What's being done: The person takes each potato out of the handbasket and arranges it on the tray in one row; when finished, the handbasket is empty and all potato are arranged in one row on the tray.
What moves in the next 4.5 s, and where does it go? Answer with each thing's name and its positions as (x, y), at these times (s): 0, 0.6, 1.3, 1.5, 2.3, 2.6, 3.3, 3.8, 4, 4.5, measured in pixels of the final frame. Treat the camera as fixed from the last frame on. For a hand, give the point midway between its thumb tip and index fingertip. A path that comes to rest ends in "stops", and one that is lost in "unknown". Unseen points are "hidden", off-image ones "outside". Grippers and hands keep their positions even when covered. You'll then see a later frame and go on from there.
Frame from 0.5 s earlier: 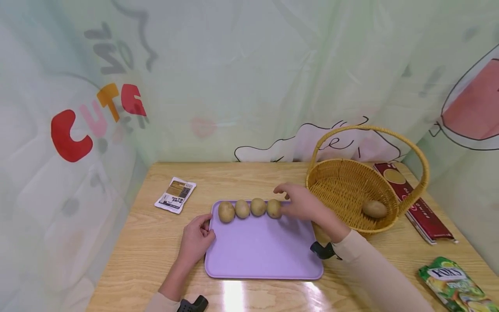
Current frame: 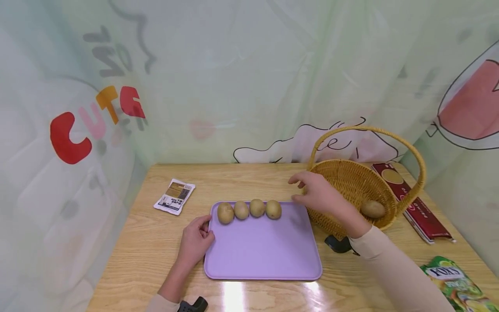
brown potato: (373, 209) hidden hidden hidden hidden hidden (344, 194) (326, 189) (318, 190) (296, 197)
right hand: (302, 190) (327, 188) (356, 191) (361, 194) (373, 208) (372, 206) (349, 194) (332, 192) (326, 193) (304, 198)

